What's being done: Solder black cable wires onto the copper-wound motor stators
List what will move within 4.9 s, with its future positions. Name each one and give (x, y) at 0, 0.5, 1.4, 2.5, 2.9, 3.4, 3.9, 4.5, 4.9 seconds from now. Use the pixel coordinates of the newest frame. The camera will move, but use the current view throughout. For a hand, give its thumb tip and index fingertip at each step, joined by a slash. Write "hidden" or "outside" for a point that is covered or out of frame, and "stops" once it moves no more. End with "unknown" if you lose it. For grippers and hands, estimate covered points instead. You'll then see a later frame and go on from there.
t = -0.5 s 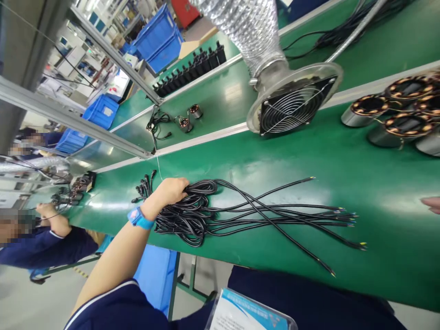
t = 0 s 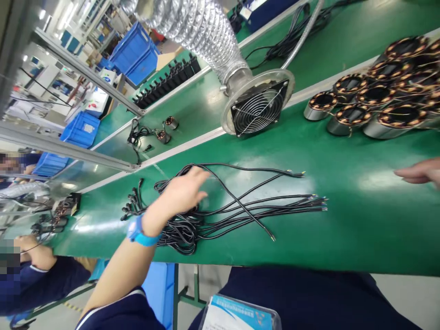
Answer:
soldering iron: hidden outside (306, 175) (312, 183) (317, 178) (356, 168) (369, 168) (336, 177) (329, 180)
copper-wound motor stator: hidden hidden (288, 174) (292, 178) (295, 176) (303, 165) (297, 164) stops
coiled black cable: (172, 183) (179, 179) (178, 183) (183, 180) stops
thin silver solder wire: (170, 165) (201, 154) (187, 159) (193, 159) (197, 155) (204, 141) (197, 146) (192, 152) (184, 156)
left hand: (203, 191)/(208, 175) (251, 179)/(254, 166) (271, 179)/(265, 186) (282, 175)/(279, 187) (284, 183)/(278, 192) (276, 192)/(271, 192) (275, 184)/(264, 184) (290, 180)/(285, 202) (286, 187)/(276, 192)

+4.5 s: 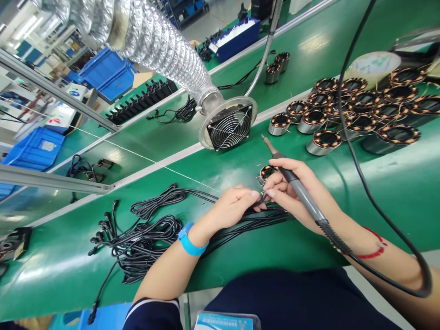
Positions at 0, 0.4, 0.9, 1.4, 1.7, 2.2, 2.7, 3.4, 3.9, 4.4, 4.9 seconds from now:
soldering iron: (297, 186) (292, 189) (293, 181) (312, 194) (306, 196) (303, 193) (304, 196) (300, 197) (279, 180) (275, 177) (277, 177)
coiled black cable: (159, 201) (160, 201) (161, 200) (169, 196) (171, 196) (171, 196) (171, 196) (171, 196) (169, 197) stops
thin silver solder wire: (172, 171) (163, 176) (150, 175) (161, 174) (163, 174) (166, 175) (165, 175) (165, 175) (163, 174) (161, 174) (174, 167)
left hand: (264, 191)/(263, 211) (261, 198)/(254, 203) (244, 187)/(242, 190) (240, 181)/(242, 183) (241, 180)/(241, 183) (242, 178)/(241, 183) (241, 178)/(241, 183) (241, 178)/(241, 182) (241, 177)/(241, 181) (241, 176)/(241, 182) (252, 181)/(251, 187)
right hand: (265, 189)/(270, 165) (268, 192)/(266, 170) (274, 177)/(270, 154) (292, 192)/(285, 181) (288, 195)/(279, 187) (289, 194)/(284, 181) (285, 197)/(280, 187) (275, 192)/(272, 178) (260, 179)/(251, 159) (258, 183)/(254, 160) (254, 181)/(254, 157)

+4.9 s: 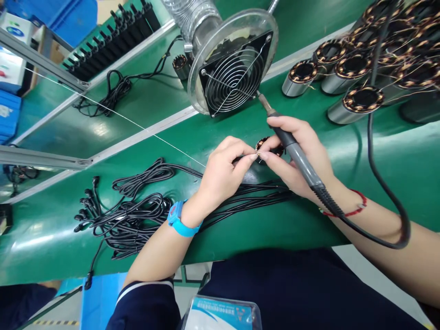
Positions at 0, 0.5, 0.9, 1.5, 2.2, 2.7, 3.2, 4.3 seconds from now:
soldering iron: (292, 148) (282, 154) (304, 153) (336, 195) (335, 191) (304, 164) (287, 161) (293, 159)
coiled black cable: (144, 177) (146, 177) (148, 176) (157, 174) (156, 175) (156, 175) (152, 176) (150, 177)
thin silver solder wire: (151, 134) (147, 141) (149, 140) (155, 143) (155, 144) (153, 144) (148, 144) (157, 137)
left hand: (256, 154)/(255, 162) (243, 157)/(247, 162) (244, 159)/(248, 164) (244, 160)/(246, 167) (243, 159)/(245, 166) (244, 158)/(245, 165) (247, 155)/(253, 162) (257, 164)/(262, 162)
right hand: (259, 155)/(264, 120) (259, 155)/(250, 134) (277, 151)/(269, 124) (303, 188)/(298, 181) (299, 186)/(297, 177) (275, 157)/(262, 132) (266, 161)/(257, 137) (265, 162)/(268, 129)

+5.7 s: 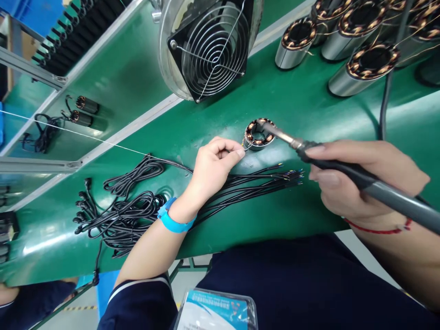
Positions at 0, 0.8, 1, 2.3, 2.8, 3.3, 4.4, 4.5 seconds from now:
soldering iron: (351, 172) (332, 178) (333, 177) (282, 139) (270, 147) (278, 139) (332, 111) (357, 90)
copper-wound motor stator: (260, 135) (260, 135) (260, 135) (257, 134) (258, 149) (261, 147) (210, 133) (194, 129)
copper-wound motor stator: (364, 68) (364, 68) (364, 68) (364, 68) (364, 68) (364, 68) (364, 68) (378, 59)
coiled black cable: (135, 174) (137, 174) (137, 175) (134, 175) (134, 174) (136, 175) (127, 179) (126, 179)
thin silver solder wire: (117, 146) (122, 147) (122, 147) (112, 146) (106, 148) (110, 144) (89, 139) (83, 143)
left hand: (242, 151)/(241, 154) (242, 149)/(240, 154) (242, 150)/(240, 153) (242, 149)/(235, 143) (235, 146)/(229, 152) (243, 136)/(239, 150) (181, 119)/(185, 124) (159, 116)/(165, 117)
right hand: (302, 171)/(298, 149) (305, 174)/(288, 172) (306, 172)/(290, 169) (258, 141)/(242, 112) (254, 154)/(238, 129) (259, 149)/(243, 120) (306, 108)/(293, 86) (331, 93)/(318, 81)

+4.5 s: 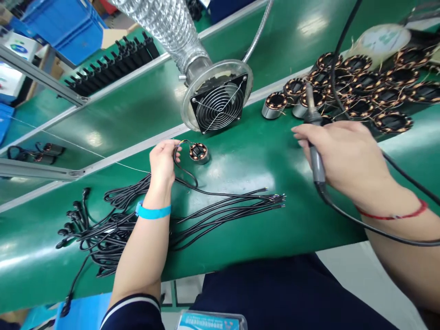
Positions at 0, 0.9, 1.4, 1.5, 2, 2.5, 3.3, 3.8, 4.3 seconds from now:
soldering iron: (315, 142) (269, 168) (266, 175) (267, 176) (264, 178) (264, 181) (302, 171) (289, 178) (288, 179)
copper-wound motor stator: (327, 124) (252, 175) (250, 174) (251, 174) (252, 179) (251, 180) (261, 163) stops
thin silver solder wire: (110, 157) (121, 151) (121, 151) (114, 156) (136, 154) (122, 154) (131, 149) (128, 155) (131, 155)
left hand: (173, 141)/(178, 142) (238, 182)/(233, 184) (242, 162)/(237, 177) (238, 157)/(229, 171) (238, 157)/(233, 172) (240, 167)/(240, 172) (249, 184)/(240, 188) (253, 174)/(242, 178) (259, 176)/(245, 181)
right hand: (299, 142)/(291, 132) (249, 180)/(249, 155) (249, 183)/(245, 164) (250, 182)/(246, 163) (248, 186)/(243, 170) (254, 186)/(240, 168) (269, 173)/(276, 149) (259, 179)/(262, 157) (260, 182)/(264, 161)

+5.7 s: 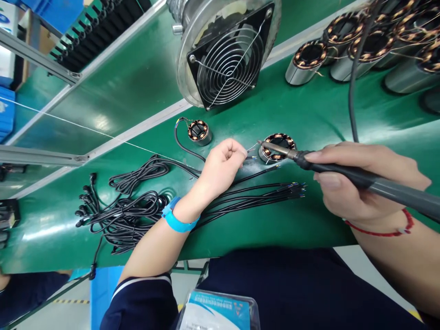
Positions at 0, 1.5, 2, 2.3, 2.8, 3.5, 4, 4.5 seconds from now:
soldering iron: (347, 176) (334, 159) (299, 147) (312, 154) (345, 169) (345, 167) (331, 152) (301, 144)
right hand: (311, 173)/(306, 155) (291, 149)/(281, 115) (269, 150)/(264, 116) (276, 147)/(273, 118) (304, 164)/(293, 159) (310, 162)/(298, 153) (284, 151)/(299, 113) (268, 155)/(268, 119)

